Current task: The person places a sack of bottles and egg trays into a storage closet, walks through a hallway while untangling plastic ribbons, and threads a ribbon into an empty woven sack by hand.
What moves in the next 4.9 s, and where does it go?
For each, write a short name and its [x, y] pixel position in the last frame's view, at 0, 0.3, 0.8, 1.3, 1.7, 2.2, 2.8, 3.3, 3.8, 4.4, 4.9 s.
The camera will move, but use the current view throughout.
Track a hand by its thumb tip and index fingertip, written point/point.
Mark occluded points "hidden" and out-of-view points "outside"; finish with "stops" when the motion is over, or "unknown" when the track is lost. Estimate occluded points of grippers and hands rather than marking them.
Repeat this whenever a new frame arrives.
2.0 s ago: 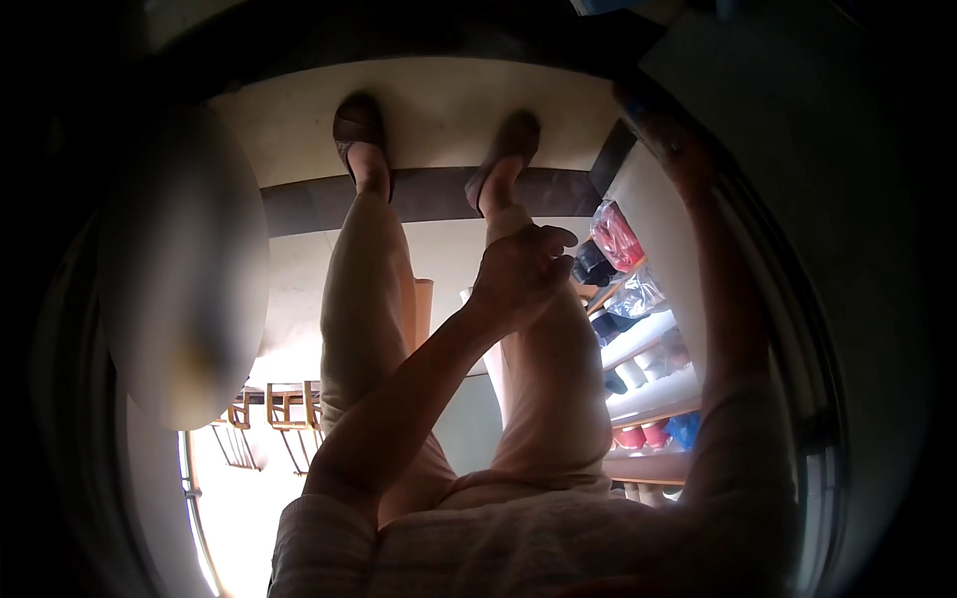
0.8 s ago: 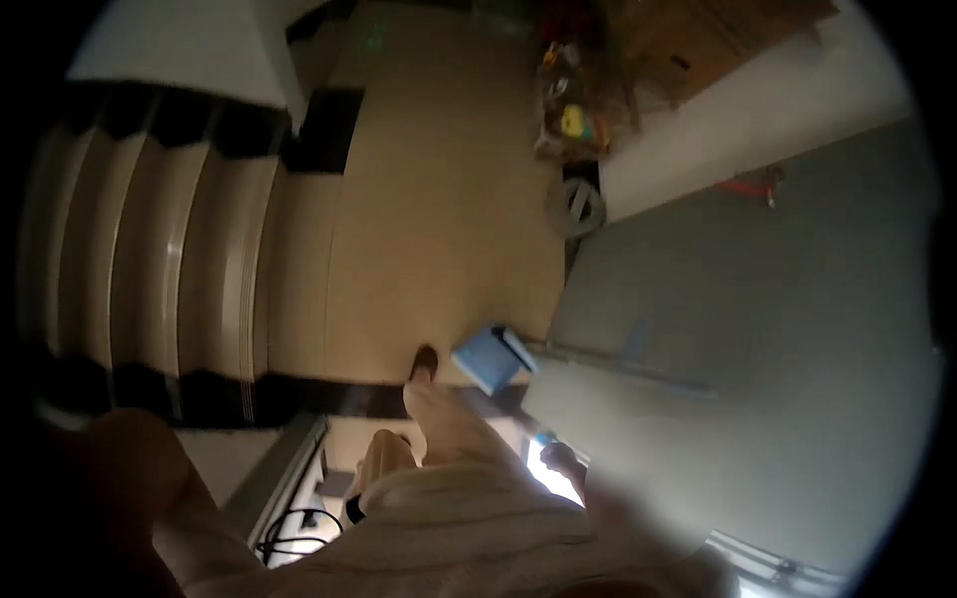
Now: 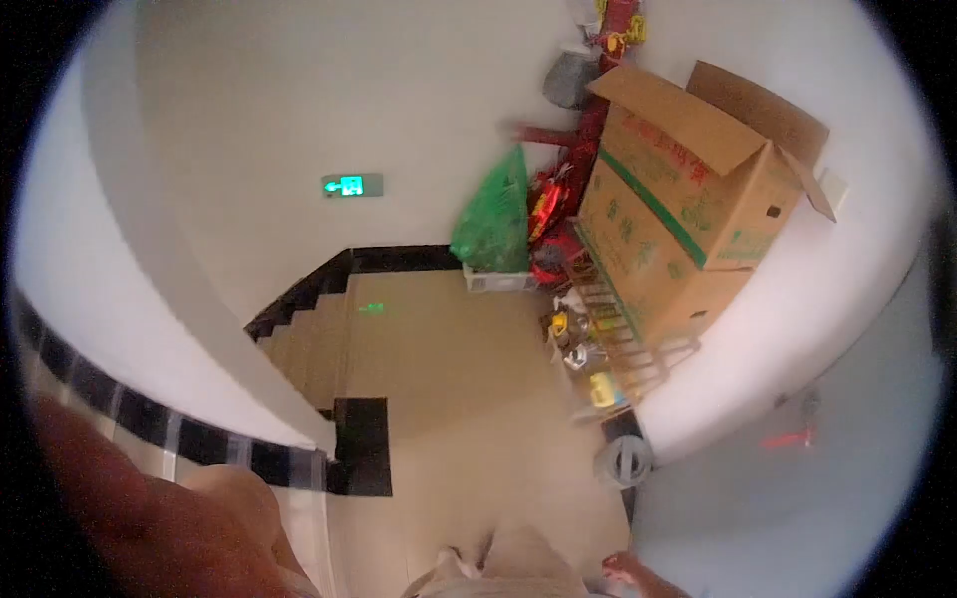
green woven sack: hidden hidden [626, 129] [626, 129] [626, 129] [626, 129] [626, 129] [632, 132] [615, 140] [547, 217] [569, 327]
red plastic ribbon: hidden hidden hidden hidden [630, 79] [630, 79] [630, 79] [639, 86] [613, 96] [577, 142] [638, 245]
left hand: [295, 452]/[261, 427] [369, 206]/[363, 169] [390, 99]/[391, 77] [459, 76]/[462, 62] [462, 108]/[468, 99] [451, 145]/[456, 140] [426, 156]/[430, 151] [427, 158]/[430, 154] [465, 160]/[470, 157] [538, 211]/[545, 215] [581, 285]/[587, 298]
right hand: [601, 564]/[599, 565] [622, 547]/[624, 552] [569, 405]/[569, 404] [581, 484]/[577, 479] [563, 297]/[563, 297] [620, 183]/[622, 186] [653, 124]/[661, 120] [657, 138]/[668, 135] [639, 164]/[652, 166] [577, 183]/[594, 194] [563, 337]/[560, 341]

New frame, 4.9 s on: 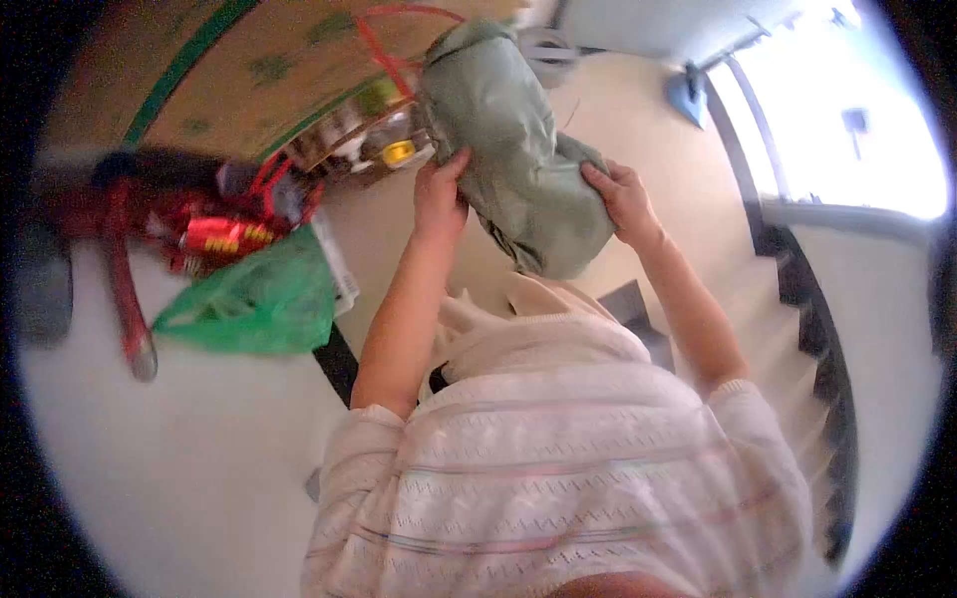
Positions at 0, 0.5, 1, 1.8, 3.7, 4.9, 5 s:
green woven sack: [511, 149] [602, 129] [660, 143] [737, 146] [807, 47] [776, 94] [780, 94]
red plastic ribbon: [386, 45] [629, 4] [739, 91] [794, 131] hidden [817, 78] [824, 88]
left hand: [482, 142]/[482, 128] [593, 109]/[589, 97] [665, 113]/[676, 97] [622, 22]/[614, 21] unknown
right hand: [599, 168]/[585, 168] [658, 186]/[665, 179] [704, 146]/[703, 137] [820, 222]/[813, 210] [777, 102]/[773, 106] [822, 135]/[818, 138] [814, 134]/[808, 138]

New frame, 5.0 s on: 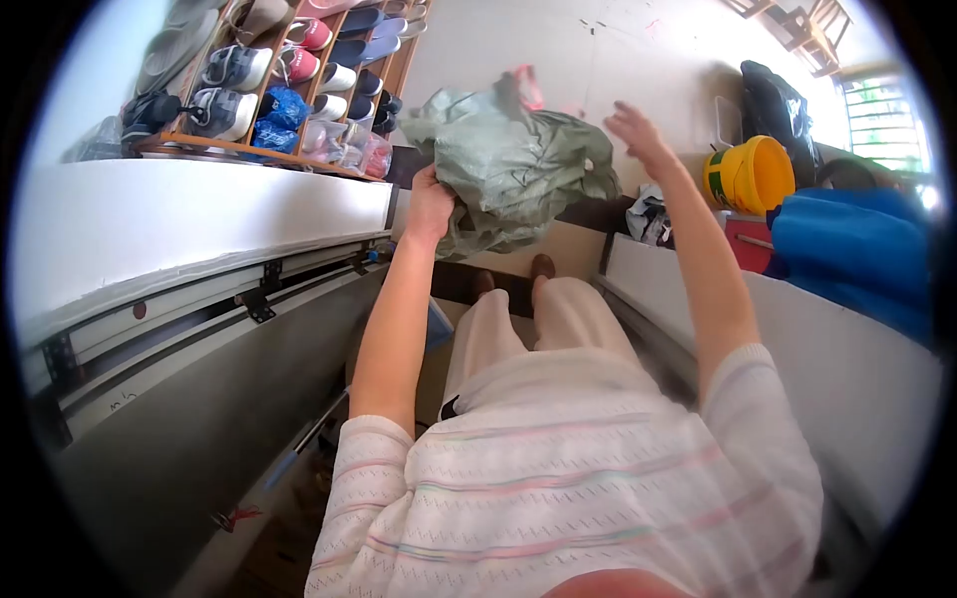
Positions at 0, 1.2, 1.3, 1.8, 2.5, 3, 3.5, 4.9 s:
green woven sack: [505, 161] [528, 188] [530, 189] [531, 189] [478, 205] [504, 182] [500, 191] [498, 203]
red plastic ribbon: [526, 85] [485, 83] [491, 86] [553, 90] [638, 51] [619, 21] hidden [523, 140]
left hand: [463, 177]/[469, 163] [458, 186]/[465, 160] [463, 187]/[472, 161] [429, 174]/[430, 160] [355, 131]/[352, 120] [323, 129]/[327, 121] [342, 129]/[357, 124] [309, 196]/[314, 197]
right hand: [607, 120]/[609, 115] [644, 183]/[637, 192] [670, 171]/[644, 182] [581, 80]/[572, 68] [670, 66]/[672, 64] [705, 37]/[701, 30] [671, 102]/[674, 96] [753, 101]/[735, 85]

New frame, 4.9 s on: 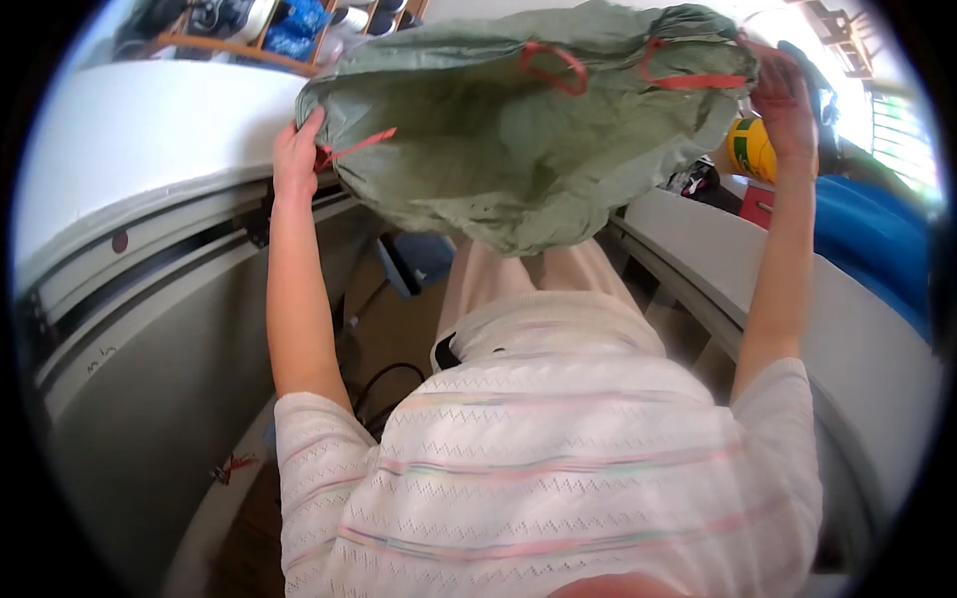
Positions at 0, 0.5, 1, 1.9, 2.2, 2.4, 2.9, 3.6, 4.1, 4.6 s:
green woven sack: [523, 127] [505, 89] [514, 107] [531, 144] [536, 155] [535, 159] [543, 173] stops
red plastic ribbon: [556, 66] [591, 27] [621, 37] [678, 62] [687, 30] [676, 37] [671, 71] [666, 76] [663, 75] [654, 88]
left hand: [314, 113]/[319, 115] [275, 93]/[283, 90] unknown
right hand: [793, 76]/[776, 57] [849, 34]/[836, 10] unknown

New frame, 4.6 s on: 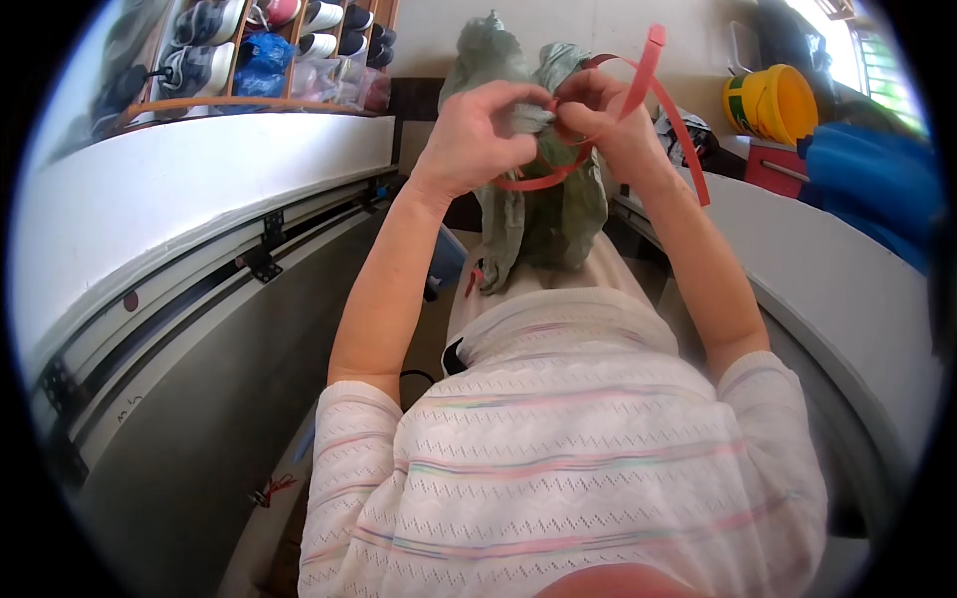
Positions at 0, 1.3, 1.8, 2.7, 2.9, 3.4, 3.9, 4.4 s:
green woven sack: [538, 182] [528, 177] [530, 177] [528, 177] [529, 178] [528, 178] [536, 170] [524, 155]
red plastic ribbon: [636, 72] [636, 99] [637, 106] [630, 111] [628, 116] [629, 125] [638, 143] [640, 126]
left hand: [532, 133]/[543, 114] [545, 141]/[541, 126] [541, 136]/[539, 127] [542, 147]/[540, 140] [542, 159]/[539, 147] [542, 176]/[539, 163] [546, 177]/[546, 154] [459, 85]/[471, 85]
right hand: [565, 110]/[561, 100] [570, 128]/[557, 136] [569, 133]/[564, 142] [558, 147]/[554, 137] [563, 149]/[560, 146] [564, 148]/[557, 156] [583, 124]/[573, 128] [622, 108]/[608, 118]

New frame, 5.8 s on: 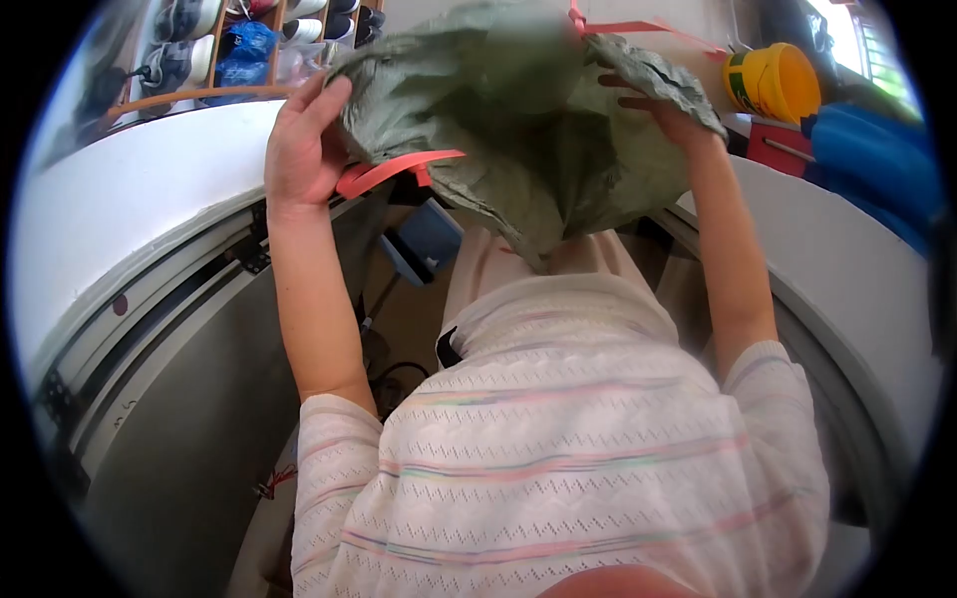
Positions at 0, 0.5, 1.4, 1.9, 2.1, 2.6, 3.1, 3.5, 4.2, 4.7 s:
green woven sack: [531, 127] [545, 97] [558, 129] [553, 144] [551, 148] [552, 147] [550, 142] [554, 150] [493, 106] [519, 100]
red plastic ribbon: [621, 27] [591, 28] [542, 34] [551, 66] [553, 72] [548, 60] [563, 62] [563, 74] [592, 10] [561, 130]
left hand: [334, 84]/[351, 61] [310, 127]/[310, 102] [522, 75]/[519, 59] [530, 86]/[527, 69] [540, 86]/[539, 69] [541, 80]/[536, 68] [545, 72]/[543, 60] [526, 84]/[526, 77] [392, 36]/[399, 28] outside
right hand: [627, 81]/[616, 65] [650, 32]/[657, 6] [606, 52]/[572, 68] [588, 70]/[584, 66] [571, 82]/[570, 86] [557, 66]/[555, 54] [563, 38]/[556, 41] [595, 47]/[589, 57] [752, 19]/[726, 11] [554, 96]/[560, 86]

